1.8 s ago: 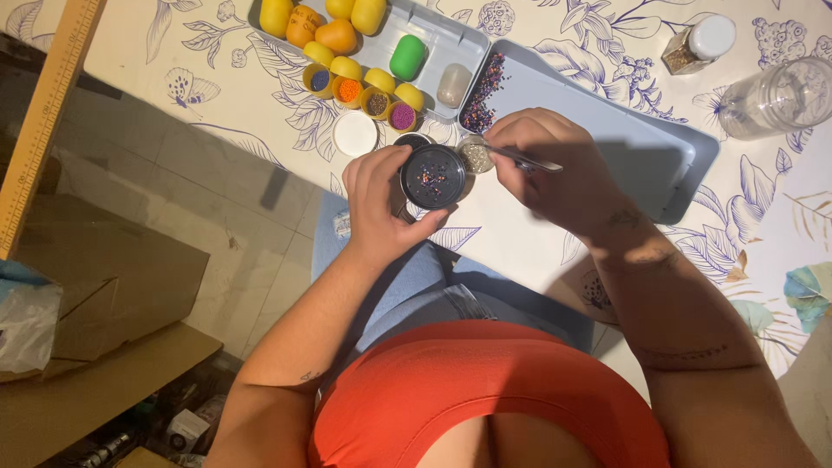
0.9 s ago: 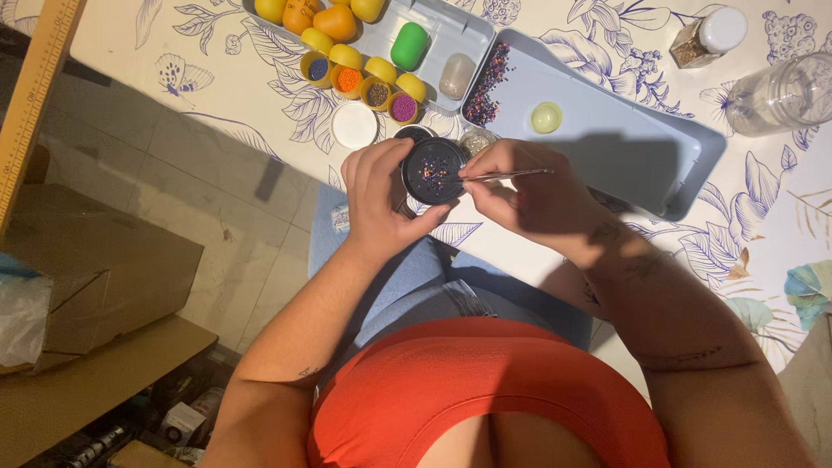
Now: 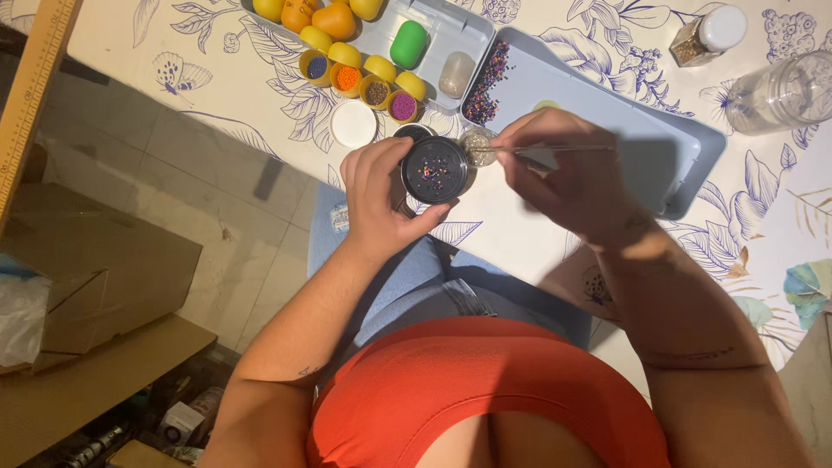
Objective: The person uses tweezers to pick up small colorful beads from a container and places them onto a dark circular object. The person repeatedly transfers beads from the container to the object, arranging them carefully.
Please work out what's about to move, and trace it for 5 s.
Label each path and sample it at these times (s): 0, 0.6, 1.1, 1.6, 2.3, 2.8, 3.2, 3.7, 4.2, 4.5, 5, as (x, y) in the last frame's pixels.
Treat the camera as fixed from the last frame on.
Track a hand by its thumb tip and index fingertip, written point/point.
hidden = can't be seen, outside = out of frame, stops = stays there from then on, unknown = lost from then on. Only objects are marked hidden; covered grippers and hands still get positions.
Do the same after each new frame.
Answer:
metal tweezers: (539, 148) (525, 145) (523, 147) (507, 172) (503, 175) (549, 144) (522, 156) (514, 164) (512, 172) (505, 175) (506, 176)
right hand: (499, 152)/(501, 147) (498, 139)/(499, 144) (498, 138)/(499, 147) (469, 170)/(472, 166) (467, 169)/(470, 172) (508, 139)/(512, 144) (495, 148)/(497, 154) (491, 152)/(491, 161) (473, 177)/(475, 176) stops

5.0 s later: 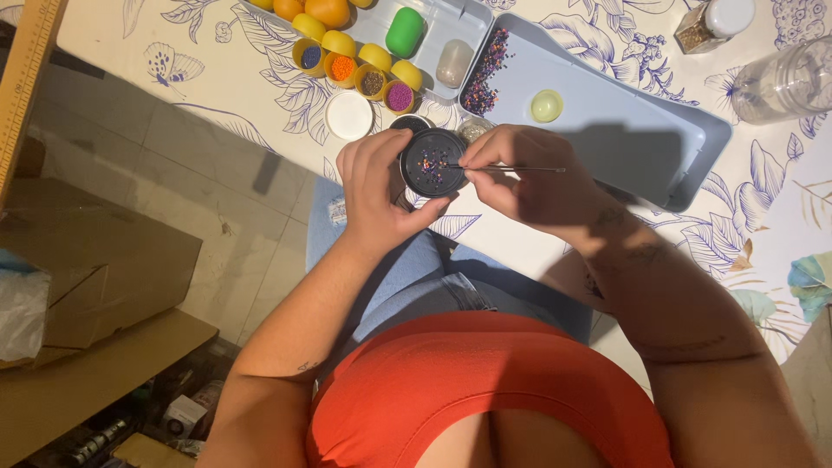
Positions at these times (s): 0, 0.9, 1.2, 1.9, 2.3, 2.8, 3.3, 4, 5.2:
metal tweezers: (504, 168) (519, 140) (526, 127) (504, 165) (502, 167) (504, 166) (512, 163) (525, 156) (522, 159)
right hand: (469, 168)/(472, 170) (485, 137)/(491, 140) (490, 130)/(496, 133) (466, 169)/(473, 170) (463, 171)/(470, 169) (466, 168)/(473, 167) (470, 169)/(475, 168) (482, 160)/(486, 161) (481, 161)/(487, 165)

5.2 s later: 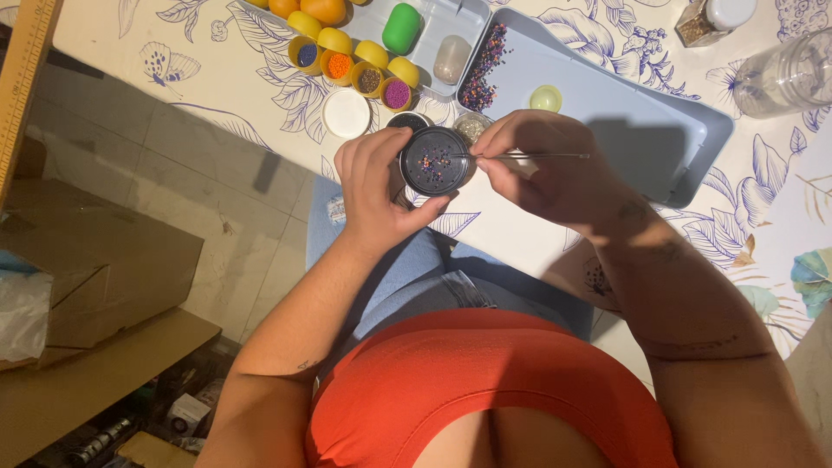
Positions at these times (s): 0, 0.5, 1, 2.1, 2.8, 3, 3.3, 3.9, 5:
metal tweezers: (520, 156) (501, 166) (501, 167) (508, 142) (505, 159) (502, 161) (501, 159) (545, 126) (521, 148)
right hand: (479, 158)/(485, 162) (465, 168)/(472, 168) (465, 166)/(474, 169) (483, 135)/(491, 142) (463, 160)/(470, 161) (462, 161)/(469, 160) (460, 160)/(466, 159) (507, 132)/(505, 127) (498, 143)/(493, 150)

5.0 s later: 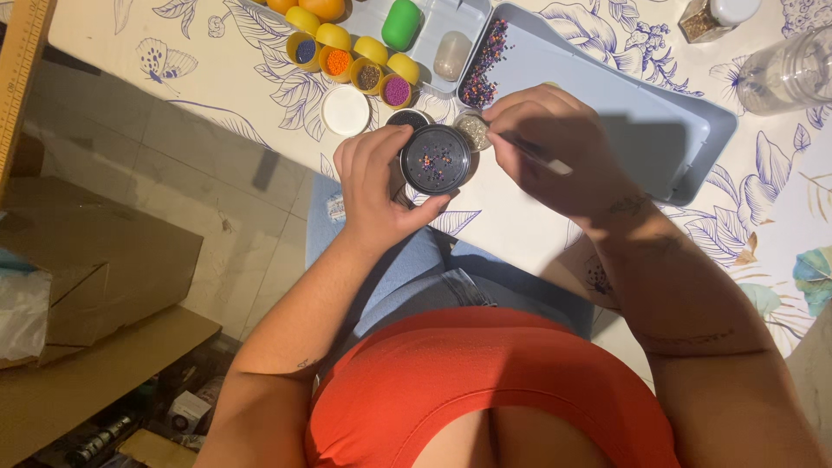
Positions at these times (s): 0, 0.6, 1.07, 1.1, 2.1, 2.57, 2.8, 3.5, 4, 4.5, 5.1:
round black lid with beads: (435, 159) (436, 159) (434, 159) (434, 159) (434, 158) (431, 156) (431, 158) (398, 154) (358, 144) (349, 144) (356, 141)
metal tweezers: (523, 146) (503, 160) (501, 161) (501, 161) (533, 137) (526, 137) (526, 145) (541, 107) (505, 93) (445, 79) (432, 55)
left hand: (449, 194)/(409, 133) (454, 196)/(410, 130) (454, 197)/(410, 131) (454, 197)/(410, 131) (452, 196)/(407, 130) (450, 191)/(401, 129) (449, 194)/(401, 132) (419, 190)/(365, 132) (383, 179)/(325, 125) (374, 179)/(315, 125) (377, 175)/(325, 121)
right hand: (499, 141)/(494, 148) (463, 164)/(468, 161) (459, 165)/(464, 160) (459, 165)/(464, 159) (490, 145)/(496, 137) (497, 125)/(499, 137) (495, 130)/(497, 138) (505, 109)/(498, 103) (484, 113)/(481, 95) (427, 92)/(448, 90) (441, 91)/(457, 80)

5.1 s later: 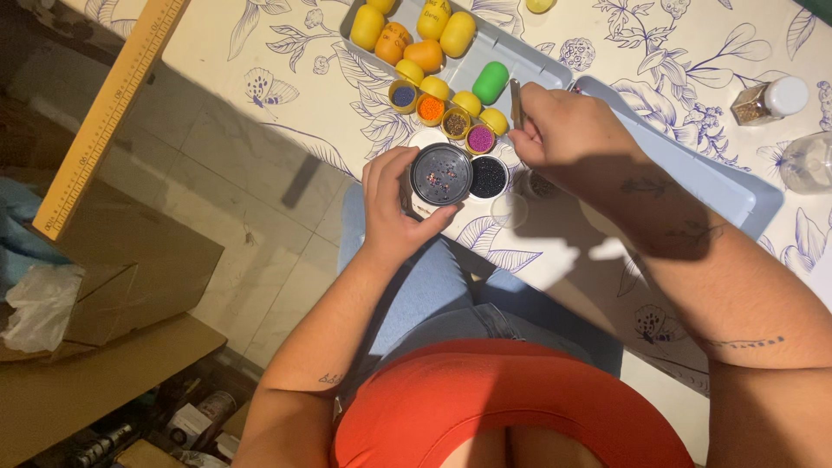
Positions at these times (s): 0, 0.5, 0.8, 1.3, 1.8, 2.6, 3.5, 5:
round black lid with beads: (441, 174) (442, 175) (451, 179) (472, 178) (481, 174) (524, 192) (525, 192) (517, 195)
metal tweezers: (516, 107) (512, 110) (546, 112) (571, 152) (590, 161) (650, 181) (592, 192) (629, 185)
left hand: (455, 207)/(416, 154) (457, 207)/(417, 153) (465, 212)/(426, 156) (488, 213)/(448, 154) (499, 208)/(456, 149) (527, 233)/(504, 162) (532, 230)/(512, 155) (525, 236)/(503, 161)
right hand: (519, 138)/(536, 131) (516, 139)/(530, 128) (532, 141)/(542, 123) (557, 157)/(562, 158) (569, 165)/(581, 155) (605, 177)/(602, 158) (564, 195)/(575, 189) (594, 188)/(614, 183)

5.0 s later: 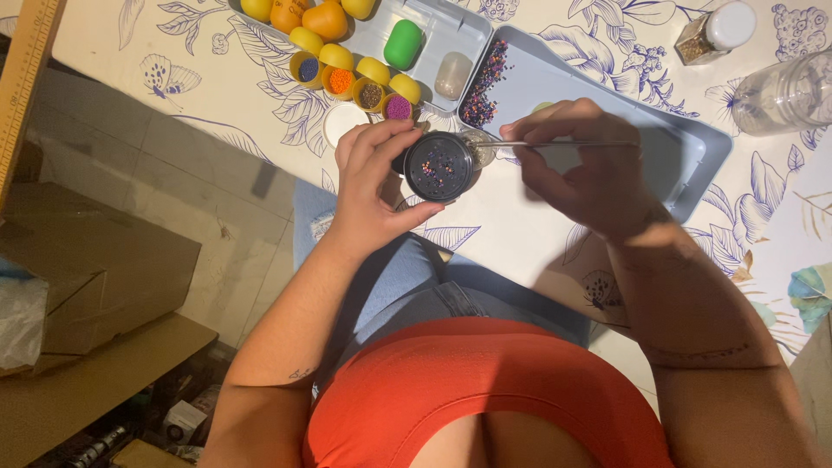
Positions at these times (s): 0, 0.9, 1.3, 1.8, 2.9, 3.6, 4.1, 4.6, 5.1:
metal tweezers: (546, 144) (528, 168) (524, 172) (520, 176) (509, 166) (544, 155) (528, 161) (515, 170) (509, 172)
right hand: (513, 150)/(529, 144) (502, 163)/(510, 168) (503, 163)/(506, 169) (500, 164)/(504, 172) (477, 171)/(490, 166) (507, 161)/(516, 157) (502, 160)/(511, 165) (482, 175)/(492, 174) (474, 177)/(485, 174)

